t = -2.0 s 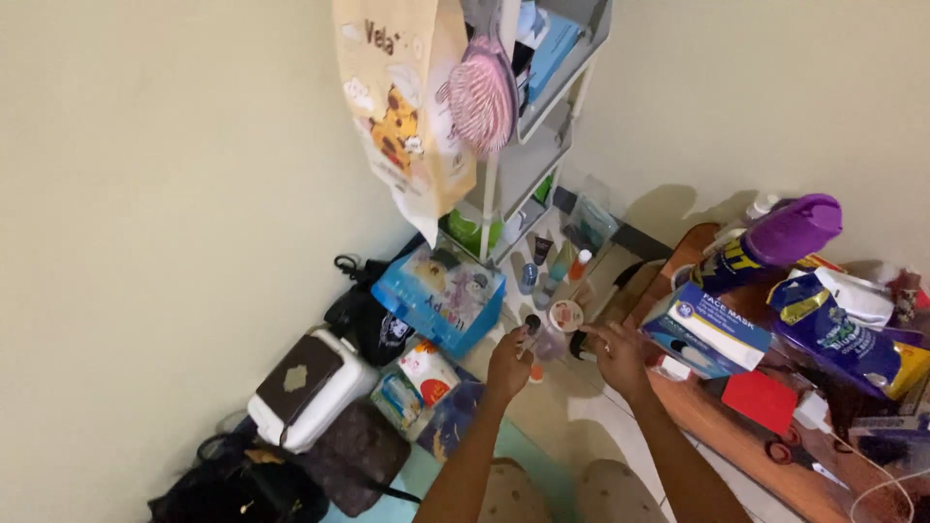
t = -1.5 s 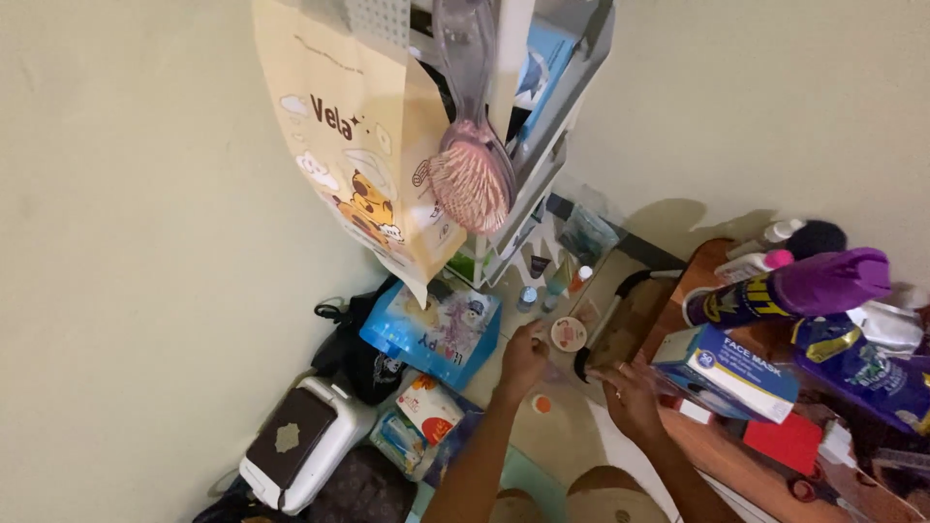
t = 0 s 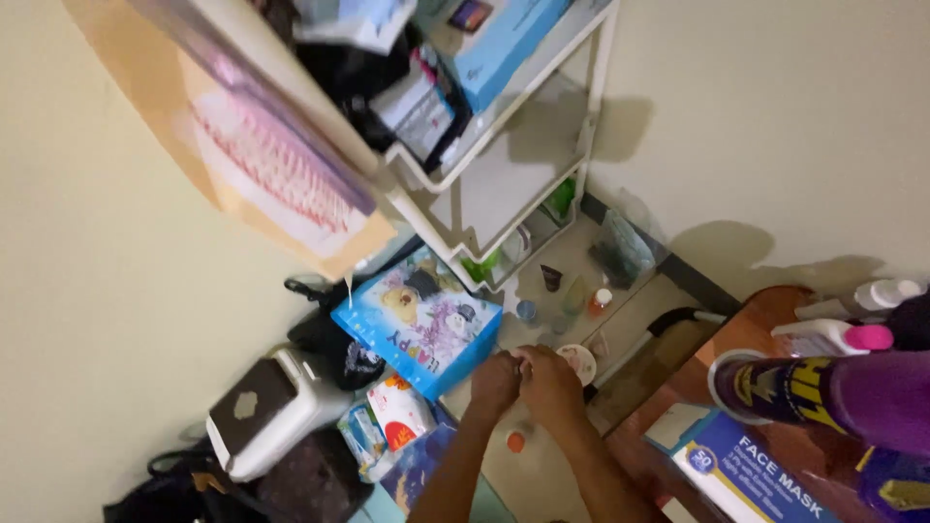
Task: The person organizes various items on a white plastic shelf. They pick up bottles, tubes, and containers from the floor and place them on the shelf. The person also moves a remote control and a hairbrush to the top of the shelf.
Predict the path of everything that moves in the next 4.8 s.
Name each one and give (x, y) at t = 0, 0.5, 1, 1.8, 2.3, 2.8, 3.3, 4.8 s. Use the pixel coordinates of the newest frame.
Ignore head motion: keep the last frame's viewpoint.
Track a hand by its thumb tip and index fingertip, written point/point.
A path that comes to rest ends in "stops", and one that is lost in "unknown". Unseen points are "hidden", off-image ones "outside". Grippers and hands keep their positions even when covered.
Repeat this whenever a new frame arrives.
blue spray bottle: (526, 311) (526, 311) (524, 311) (511, 203) (506, 142) (517, 136) (528, 114) (527, 112)
left hand: (524, 364)/(516, 372) (525, 363)/(521, 350) (528, 319)/(522, 303) (513, 195)/(485, 161) (512, 144)/(499, 128) (530, 169)/(506, 138) (537, 149)/(521, 120) (525, 174)/(527, 145)
right hand: (527, 363)/(514, 350) (526, 367)/(518, 351) (544, 356)/(541, 326) (550, 355)/(548, 322) (544, 347)/(535, 325) (543, 335)/(550, 319) (535, 333)/(538, 321) (532, 333)/(529, 323)

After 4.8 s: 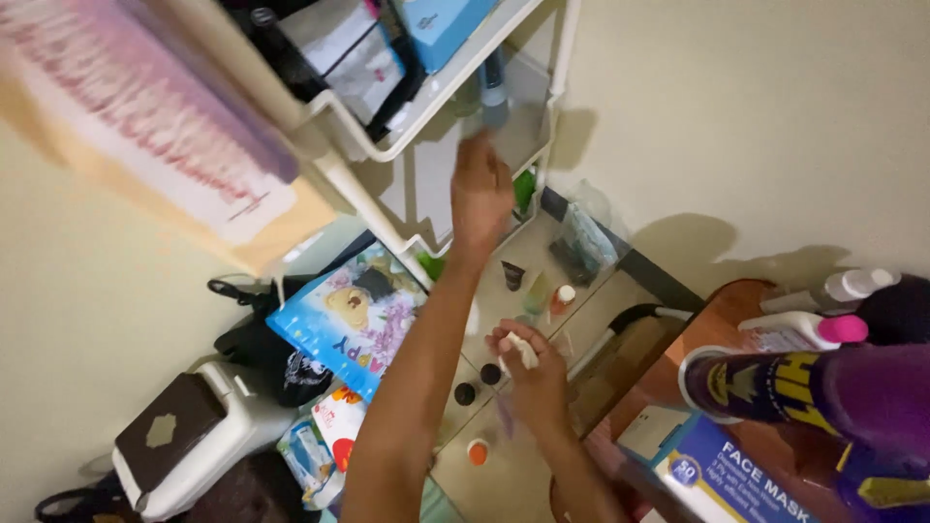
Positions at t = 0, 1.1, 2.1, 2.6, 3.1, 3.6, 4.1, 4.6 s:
yellow and turquoise tube: (538, 295) (538, 295) (520, 307) (508, 263) (503, 202) (495, 112) (508, 95) (513, 100)
crumpled white tissue: (520, 350) hidden hidden hidden (552, 244) hidden hidden hidden
left hand: (494, 160)/(495, 127) (492, 336)/(492, 317) (524, 328)/(513, 290) (504, 290)/(500, 275) (510, 231)/(490, 207) (503, 138)/(474, 110) (518, 119)/(495, 95) (513, 129)/(504, 98)
right hand: (503, 338)/(499, 326) (549, 308)/(551, 281) (524, 291)/(544, 292) (516, 264)/(540, 242) (556, 257)/(555, 230) (528, 255)/(534, 229) (511, 261)/(513, 236) (510, 264)/(513, 239)

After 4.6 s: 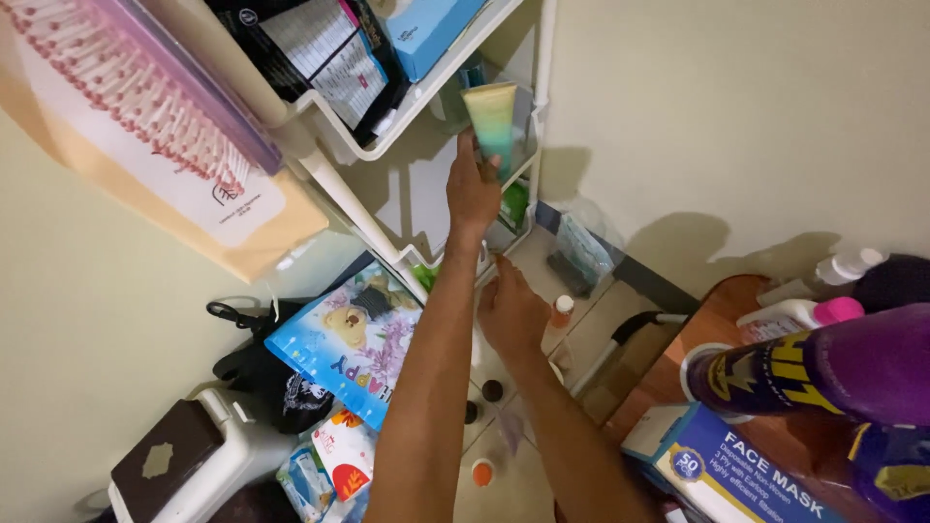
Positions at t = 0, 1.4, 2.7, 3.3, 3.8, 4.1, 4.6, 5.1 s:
yellow and turquoise tube: (493, 125) (498, 117) (494, 103) (496, 100) (499, 108) stops
orange bottle with white cap: (561, 311) (561, 311) (561, 311) (561, 311) (561, 311) (561, 311) (561, 311) (549, 287)
left hand: (491, 150)/(481, 122) (505, 160)/(482, 147) (516, 167)/(509, 133) (506, 168)/(505, 142) (502, 169)/(507, 148) (501, 187)/(518, 174) (560, 310)/(554, 307) (558, 333)/(551, 326)
right hand: (497, 280)/(498, 255) (494, 283)/(491, 266) (489, 284)/(487, 273) (488, 284)/(484, 275) (489, 286)/(488, 276) (492, 292)/(491, 280) (484, 300)/(492, 314) (549, 317)/(553, 324)

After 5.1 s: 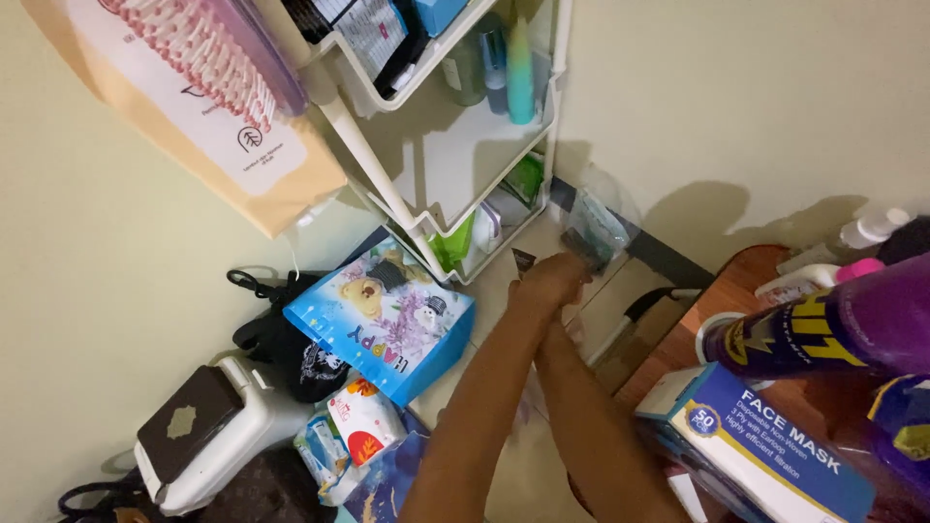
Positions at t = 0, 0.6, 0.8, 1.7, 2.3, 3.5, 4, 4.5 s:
orange bottle with white cap: (568, 257) (556, 231) (553, 222) (481, 119) (443, 114) (449, 112) (444, 103) (440, 93)
left hand: (577, 306)/(569, 299) (564, 271)/(563, 277) (554, 257)/(556, 246) (486, 125)/(483, 90) (448, 111)/(428, 83) (464, 128)/(437, 113) (470, 136)/(445, 108) (470, 133)/(437, 100)
right hand: (568, 290)/(572, 297) (526, 283)/(529, 282) (512, 275)/(515, 272) (512, 272)/(510, 254) (510, 275)/(507, 255) (507, 279)/(500, 263) stops

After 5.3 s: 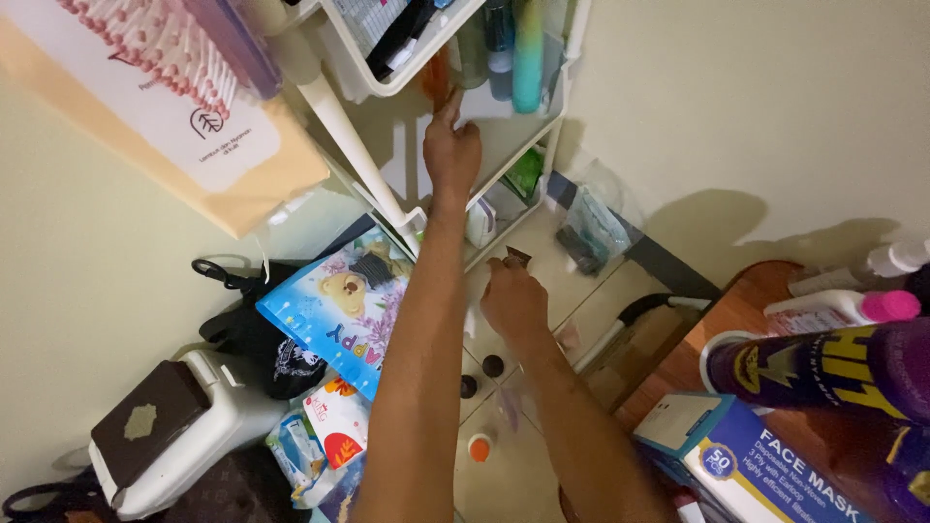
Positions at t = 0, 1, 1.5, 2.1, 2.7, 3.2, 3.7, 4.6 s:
dark bottle with yellow label: (466, 386) (466, 386) (466, 386) (466, 386) (461, 393) (451, 378) (440, 287) (463, 258)
left hand: (465, 128)/(461, 86) (463, 153)/(488, 119) (469, 289)/(490, 277) (492, 403)/(477, 374) (468, 413)/(468, 377) (454, 389)/(450, 380) (449, 299)/(439, 286) (425, 466)/(415, 449)
right hand: (497, 285)/(492, 265) (498, 287)/(490, 266) (514, 286)/(506, 271) (515, 296)/(508, 277) (509, 290)/(504, 278) (508, 295)/(497, 279) (469, 316)/(462, 298) (458, 301)/(474, 266)

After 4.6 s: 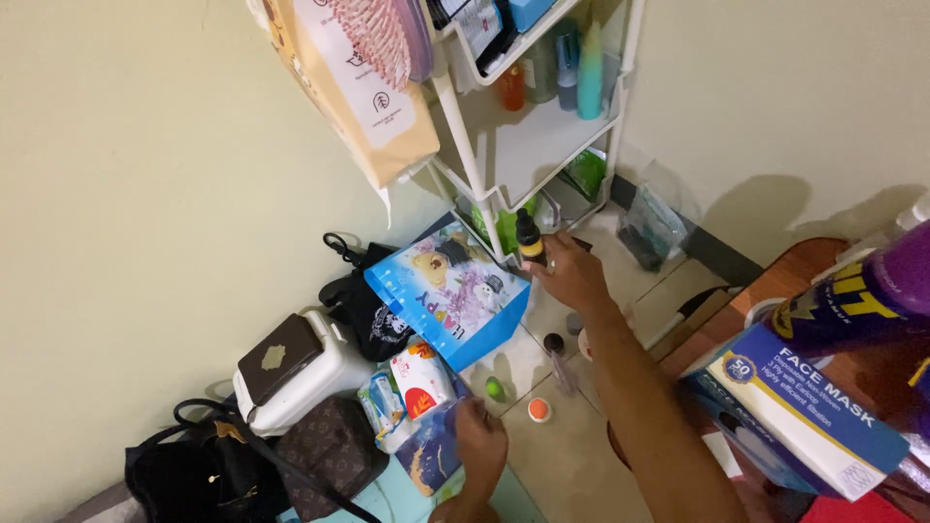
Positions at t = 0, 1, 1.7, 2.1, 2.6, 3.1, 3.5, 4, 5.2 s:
dark bottle with yellow label: (530, 240) (541, 220) (569, 166) (542, 102) (530, 120) (526, 112) (522, 105) (517, 95) (517, 95)
left hand: (489, 418)/(481, 403) (555, 472)/(494, 396) (552, 467)/(493, 393) (552, 462)/(495, 392) (544, 455)/(494, 392) (546, 456)/(496, 397) (547, 459)/(494, 396) (552, 463)/(494, 393) (556, 472)/(492, 395)
right hand: (525, 267)/(540, 240) (528, 249)/(548, 225) (539, 186)/(571, 161) (528, 124)/(554, 117) (533, 119)/(546, 115) (519, 108)/(540, 99) (534, 110)/(538, 112) (542, 143)/(535, 102) (564, 290)/(551, 275)

